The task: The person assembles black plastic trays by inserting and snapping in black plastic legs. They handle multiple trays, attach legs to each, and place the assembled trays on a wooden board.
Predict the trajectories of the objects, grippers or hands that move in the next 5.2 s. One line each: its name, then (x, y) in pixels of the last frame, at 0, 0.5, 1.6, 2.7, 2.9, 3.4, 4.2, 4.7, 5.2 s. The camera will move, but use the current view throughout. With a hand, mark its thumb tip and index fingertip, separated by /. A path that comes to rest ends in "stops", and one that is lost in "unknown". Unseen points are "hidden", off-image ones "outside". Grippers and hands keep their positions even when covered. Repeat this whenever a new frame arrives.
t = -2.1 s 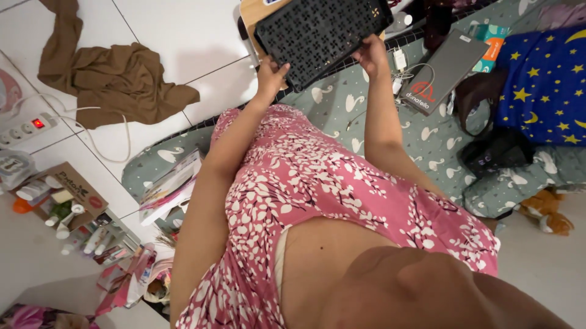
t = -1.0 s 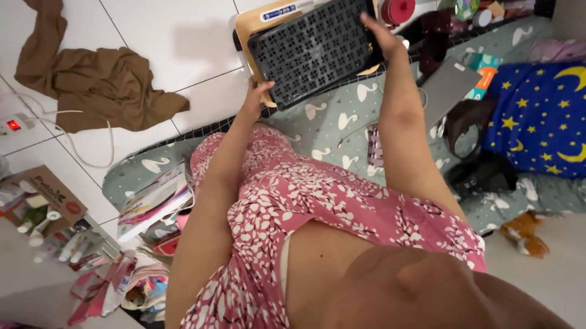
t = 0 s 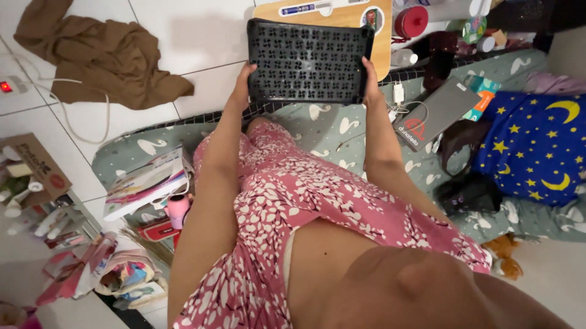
black perforated plastic tray: (308, 63) (308, 64) (181, 71) (195, 73) (192, 76) (189, 80) (215, 52) (239, 33) (235, 38)
stack of black plastic trays: (308, 64) (305, 67) (176, 77) (186, 75) (184, 79) (162, 87) (127, 99) stops
left hand: (253, 63)/(259, 54) (253, 68)/(250, 63) (115, 95)/(131, 85) (134, 91)/(137, 85) (139, 90)/(135, 83) (138, 100)/(128, 85) (147, 62)/(146, 53) (176, 48)/(170, 37) (172, 58)/(164, 42)
right hand: (366, 55)/(356, 52) (366, 59)/(350, 56) (238, 43)/(226, 48) (241, 48)/(244, 51) (237, 55)/(238, 52) (240, 66)/(235, 59) (282, 50)/(280, 39) (304, 28)/(302, 15) (297, 27)/(298, 19)

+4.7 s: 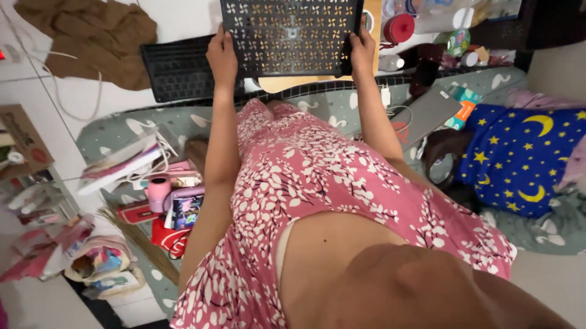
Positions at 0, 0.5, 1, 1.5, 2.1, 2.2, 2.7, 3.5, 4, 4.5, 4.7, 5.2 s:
black perforated plastic tray: (291, 32) (284, 37) (274, 48) (281, 49) (289, 53) (287, 56) (291, 54) (295, 51) (295, 48) (311, 43) (311, 40) (307, 50)
left hand: (229, 36)/(224, 25) (222, 46)/(217, 30) (212, 47)/(207, 31) (224, 52)/(221, 40) (241, 68)/(235, 47) (240, 68)/(235, 49) (249, 75)/(238, 52) (254, 67)/(244, 47) (236, 85)/(232, 82) (227, 87)/(222, 83) (223, 85)/(219, 81) (236, 67)/(232, 57)
right hand: (353, 37)/(353, 25) (346, 35)/(346, 28) (334, 56)/(333, 47) (342, 47)/(341, 44) (341, 58)/(336, 44) (338, 63)/(332, 48) (336, 57)/(334, 39) (337, 60)/(340, 39) (340, 58)/(362, 32) (352, 67)/(364, 42) (354, 66)/(365, 41) (281, 82)/(279, 51)

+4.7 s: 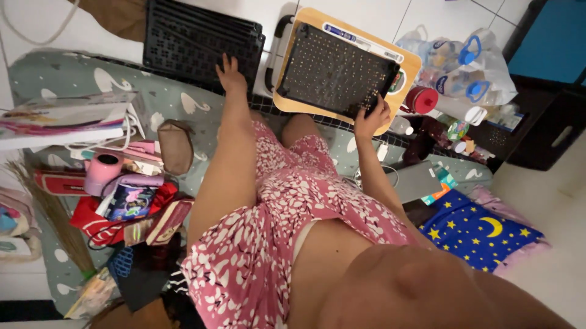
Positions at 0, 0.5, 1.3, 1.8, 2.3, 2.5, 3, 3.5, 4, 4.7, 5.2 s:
black perforated plastic tray: (337, 73) (335, 80) (317, 82) (319, 77) (336, 61) (349, 61) (361, 75) (372, 85) (369, 74) (365, 79) (339, 72)
black plastic tube leg: hidden hidden (313, 78) (296, 96) (323, 94) (415, 104) (426, 115) (440, 149) (326, 180) (441, 120) (392, 100)
left hand: (240, 76)/(236, 70) (268, 67)/(267, 57) (276, 80)/(269, 69) (279, 76)/(273, 77) (295, 53)/(295, 36) (312, 56)/(306, 37) (330, 90)/(314, 67) (333, 96)/(320, 71) (329, 75)/(317, 61) (331, 91)/(320, 69) (318, 83)/(307, 70)
right hand: (364, 109)/(381, 94) (301, 97)/(312, 71) (313, 93)/(316, 87) (303, 113)/(308, 104) (330, 104)/(341, 88) (410, 109)/(408, 91) (498, 126)/(452, 119) (507, 181)/(468, 154) (317, 164)/(335, 166) (466, 109)/(429, 129) (412, 91)/(384, 102)

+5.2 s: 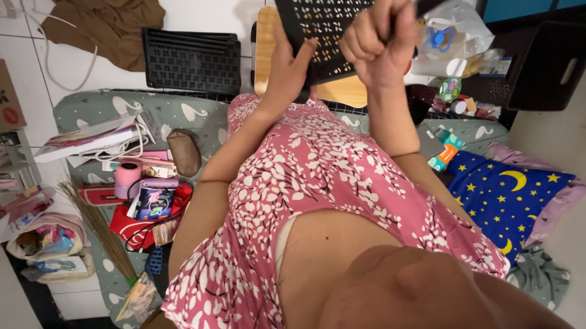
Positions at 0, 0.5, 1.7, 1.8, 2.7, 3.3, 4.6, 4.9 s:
black perforated plastic tray: (334, 27) (334, 17) (373, 20) (369, 20) (366, 21) (364, 17) (346, 19) (326, 16)
black plastic tube leg: (394, 23) (390, 23) (395, 65) (405, 41) (396, 39) (407, 44) (378, 75) (390, 27)
left hand: (314, 39)/(299, 29) (309, 30)/(292, 27) (310, 39)/(302, 21) (309, 39)/(303, 24) (307, 38)/(302, 27) (307, 36)/(301, 28) (287, 20)/(290, 11) (291, 16)/(285, 7)
right hand: (414, 3)/(386, 29) (431, 27)/(381, 39) (416, 71)/(369, 83) (416, 53)/(366, 59) (408, 50)/(356, 61) (410, 62)/(364, 70) (391, 83)/(356, 88) (409, 37)/(359, 53)

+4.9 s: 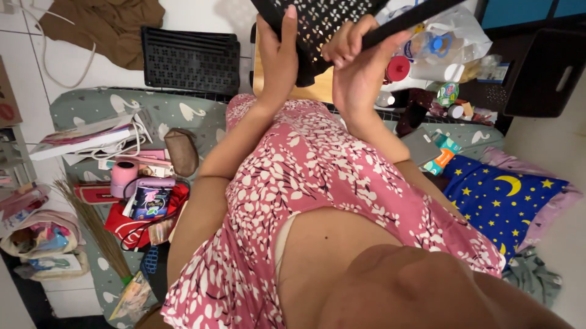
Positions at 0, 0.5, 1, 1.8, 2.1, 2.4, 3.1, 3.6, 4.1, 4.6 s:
black perforated plastic tray: (325, 16) (333, 20) (345, 23) (335, 20) (359, 28) (362, 35) (310, 43) (306, 49) (307, 52) (308, 56)
black plastic tube leg: (389, 29) (385, 37) (428, 43) (397, 39) (364, 79) (344, 70) (283, 66) (254, 80) (259, 83) (264, 95)
left hand: (290, 16)/(284, 7) (291, 23)/(292, 18) (302, 20)/(293, 16) (293, 21)/(292, 16) (294, 22)/(295, 16) (295, 34)/(297, 32) (259, 41)/(264, 28) (259, 47)/(262, 37) (265, 56)/(263, 40) (268, 73)/(262, 56)
right hand: (409, 40)/(358, 55) (393, 52)/(349, 68) (445, 56)/(394, 51) (416, 55)/(367, 57) (375, 91)/(340, 88) (348, 81)/(316, 79) (364, 58)/(367, 51) (354, 66)/(355, 60) (346, 76)/(346, 61) (341, 77)/(343, 61)

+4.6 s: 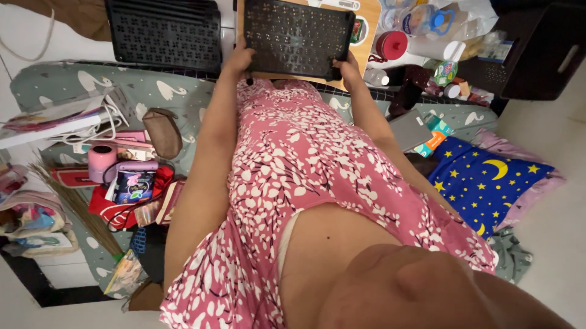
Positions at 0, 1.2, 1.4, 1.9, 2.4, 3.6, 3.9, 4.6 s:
black perforated plastic tray: (298, 38) outside stops
black plastic tube leg: (249, 75) hidden hidden hidden hidden hidden (343, 59) (277, 73)
left hand: (254, 50)/(248, 30) (340, 60)/(340, 58) (354, 50)/(356, 40) (358, 48)/(359, 38) (360, 53)/(360, 44) (365, 62)/(367, 52) (353, 71)/(343, 67) outside
right hand: (332, 59)/(335, 41) (268, 10)/outside (254, 14)/outside (246, 4)/outside outside (252, 8)/outside (276, 11)/(269, 6) (350, 59)/(325, 35)

